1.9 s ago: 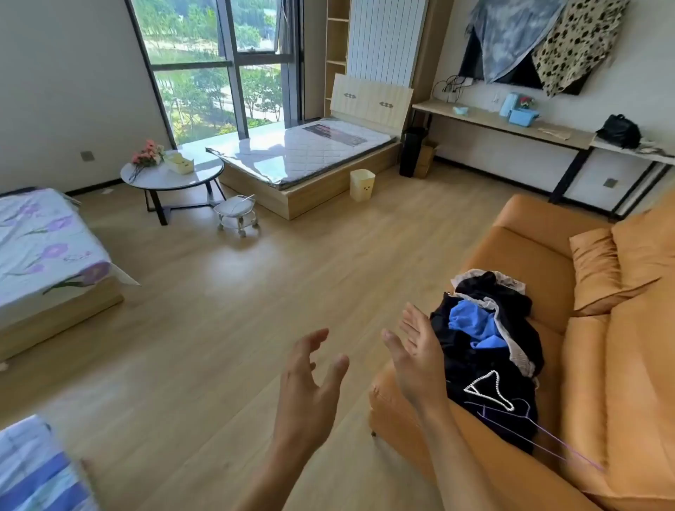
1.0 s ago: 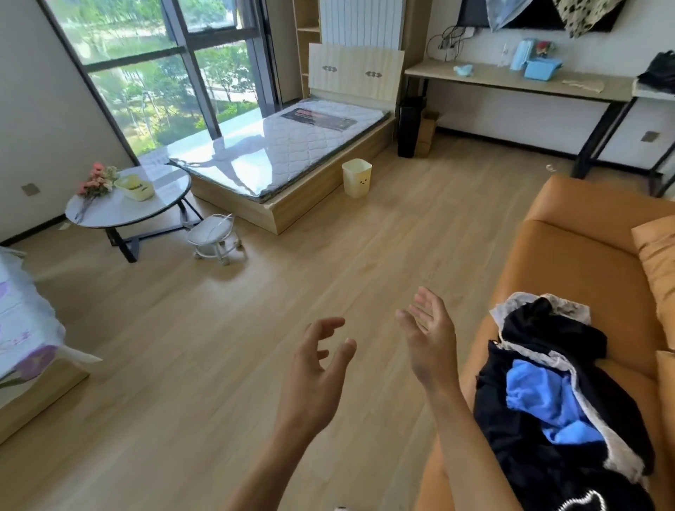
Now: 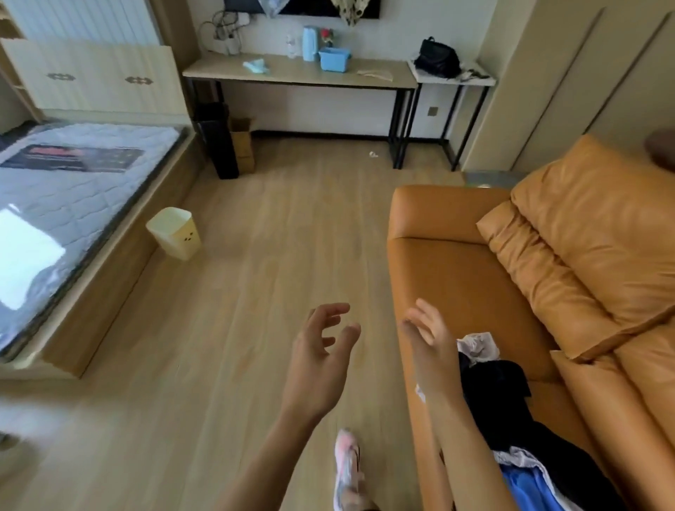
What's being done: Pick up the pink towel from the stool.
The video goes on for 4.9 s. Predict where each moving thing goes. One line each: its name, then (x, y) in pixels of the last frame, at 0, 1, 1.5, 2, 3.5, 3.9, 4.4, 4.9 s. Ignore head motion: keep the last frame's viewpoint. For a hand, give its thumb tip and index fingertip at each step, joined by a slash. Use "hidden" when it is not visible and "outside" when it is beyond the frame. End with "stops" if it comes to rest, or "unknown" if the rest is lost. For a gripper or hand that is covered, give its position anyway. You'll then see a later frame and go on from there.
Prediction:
pink towel: hidden (487, 193) (487, 193) (487, 193) (487, 193) (490, 192) (496, 147) (473, 86)
left hand: (353, 322)/(355, 308) (357, 114)/(359, 110) (379, 87)/(382, 86) (409, 76)/(412, 76) (498, 125)/(500, 128) (492, 132)/(494, 136) (495, 120)/(497, 123) (475, 79)/(476, 77)
right hand: (401, 322)/(413, 299) (384, 132)/(392, 128) (395, 107)/(403, 106) (420, 98)/(428, 99) (483, 171)/(486, 178) (479, 184)/(485, 191) (503, 139)/(504, 138) (480, 76)/(479, 70)

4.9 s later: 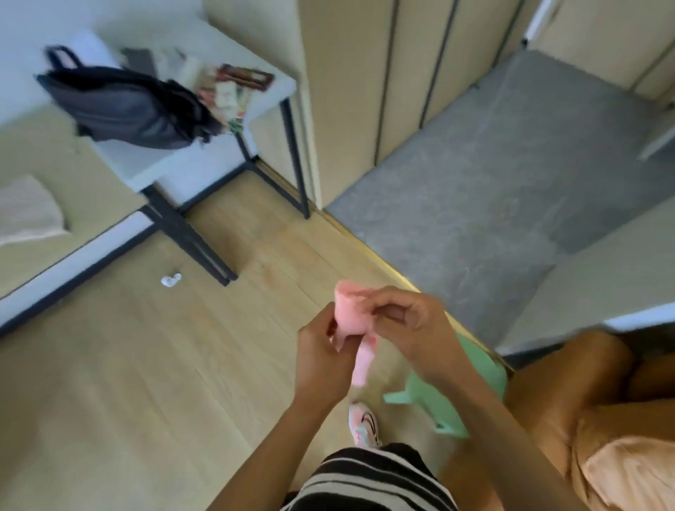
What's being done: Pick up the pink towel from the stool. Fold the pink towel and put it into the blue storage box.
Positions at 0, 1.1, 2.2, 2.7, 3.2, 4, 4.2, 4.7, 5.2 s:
pink towel: (355, 319) outside outside outside outside outside outside outside outside
left hand: (361, 329)/(361, 325) outside outside outside outside outside outside outside outside
right hand: (374, 326)/(362, 315) outside outside outside outside outside outside outside outside

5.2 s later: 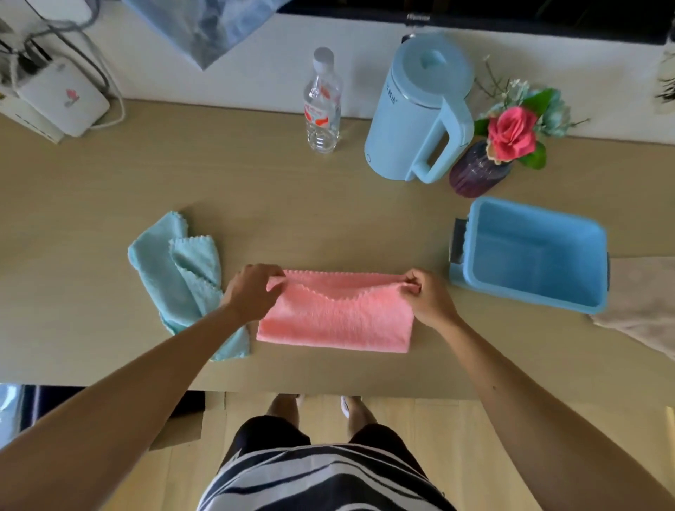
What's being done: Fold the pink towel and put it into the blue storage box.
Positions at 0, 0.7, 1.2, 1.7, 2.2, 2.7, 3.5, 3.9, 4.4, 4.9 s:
pink towel: (335, 312) (336, 304) (348, 297) (347, 305) (348, 301) (340, 305) (340, 297) (348, 300) (350, 311) (373, 314)
left hand: (284, 281)/(286, 279) (310, 324)/(315, 310) (329, 315)/(333, 275) (293, 366)/(315, 345) (326, 341)/(324, 340) (323, 311)/(319, 301) (331, 323)/(333, 278) (333, 301)/(332, 263) (322, 305)/(321, 274) (356, 312)/(337, 303)
right hand: (404, 290)/(403, 292) (370, 308)/(368, 293) (371, 356)/(369, 322) (374, 364)/(351, 347) (352, 348)/(356, 353) (362, 316)/(362, 312) (346, 320)/(355, 300) (362, 331)/(372, 300) (393, 349)/(409, 321) (390, 340)/(402, 328)

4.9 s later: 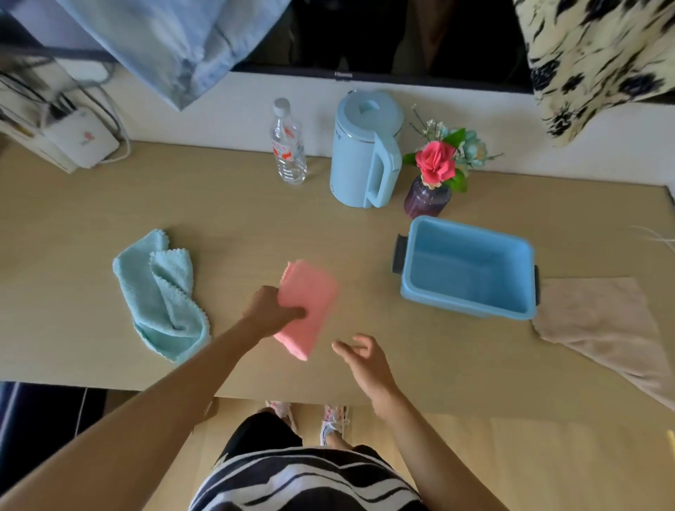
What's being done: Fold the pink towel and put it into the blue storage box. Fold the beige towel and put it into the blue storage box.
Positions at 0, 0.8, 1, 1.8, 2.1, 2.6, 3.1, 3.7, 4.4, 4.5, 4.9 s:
pink towel: (306, 306) (388, 241) (436, 248) (465, 277) (459, 279) (454, 284) (466, 280) stops
beige towel: (605, 325) (605, 325) (605, 325) (605, 325) (605, 325) (605, 325) (605, 325) (624, 328) (472, 234) (421, 229) (277, 219)
left hand: (305, 315)/(291, 309) (362, 240)/(381, 244) (417, 256)/(403, 230) (460, 296)/(457, 255) (452, 302)/(453, 261) (445, 299)/(438, 255) (525, 275)/(509, 254) (569, 305)/(550, 282) (512, 106)/(533, 99) (429, 101)/(444, 107) (259, 100)/(273, 118)
right hand: (333, 340)/(351, 335) (401, 250)/(405, 230) (459, 250)/(474, 232) (486, 286)/(484, 251) (487, 287)/(478, 268) (480, 287)/(472, 269) (572, 291)/(583, 285) (601, 308)/(605, 306) (541, 115)/(538, 115) (471, 119)/(468, 117) (317, 185)/(327, 185)

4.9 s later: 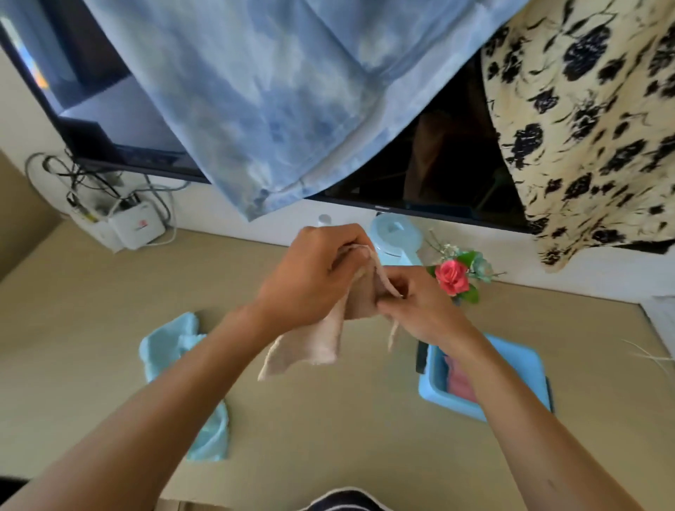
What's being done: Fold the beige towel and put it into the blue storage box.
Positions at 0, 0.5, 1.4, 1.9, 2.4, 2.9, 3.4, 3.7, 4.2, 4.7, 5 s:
beige towel: (327, 321) (318, 324) (317, 394) (313, 425) (311, 419) (316, 415) (319, 401) (320, 407) (317, 394) (315, 411) (318, 406)
left hand: (359, 250)/(368, 263) (276, 270)/(277, 271) (244, 430)/(249, 433) (261, 392)/(266, 390) (257, 383)/(266, 378) (282, 402)/(292, 388) (306, 414)/(316, 373) (296, 431)/(316, 423) (314, 462)/(314, 439) (291, 425)/(290, 413) (292, 394)/(287, 405)
right hand: (382, 305)/(388, 305) (391, 294)/(383, 291) (377, 445)/(370, 449) (376, 411)/(370, 412) (373, 388)/(373, 385) (351, 394)/(359, 384) (343, 455)/(351, 416) (347, 493)/(334, 461) (334, 441)/(339, 448) (336, 429)/(345, 431) (339, 401)/(345, 408)

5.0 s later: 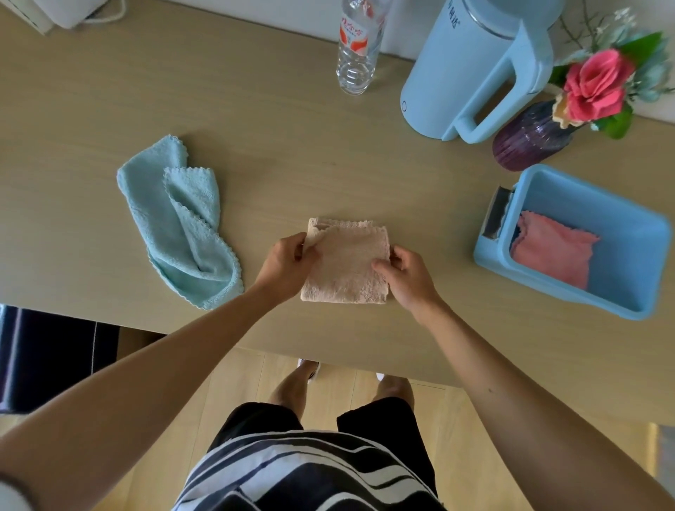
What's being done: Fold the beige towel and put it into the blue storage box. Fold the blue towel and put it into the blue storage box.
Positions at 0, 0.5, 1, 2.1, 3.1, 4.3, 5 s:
beige towel: (346, 262) (345, 260) (343, 260) (377, 262) (635, 244) (587, 250) (630, 266)
left hand: (314, 250)/(308, 261) (314, 266)/(311, 218) (337, 292)/(336, 247) (363, 265)/(364, 252) (596, 265)/(590, 202) (547, 267)/(553, 222) (372, 241)/(354, 211)
right hand: (373, 262)/(379, 269) (374, 251)/(383, 253) (351, 292)/(359, 264) (385, 300)/(419, 279) (618, 277)/(613, 235) (585, 268)/(580, 237) (406, 235)/(435, 178)

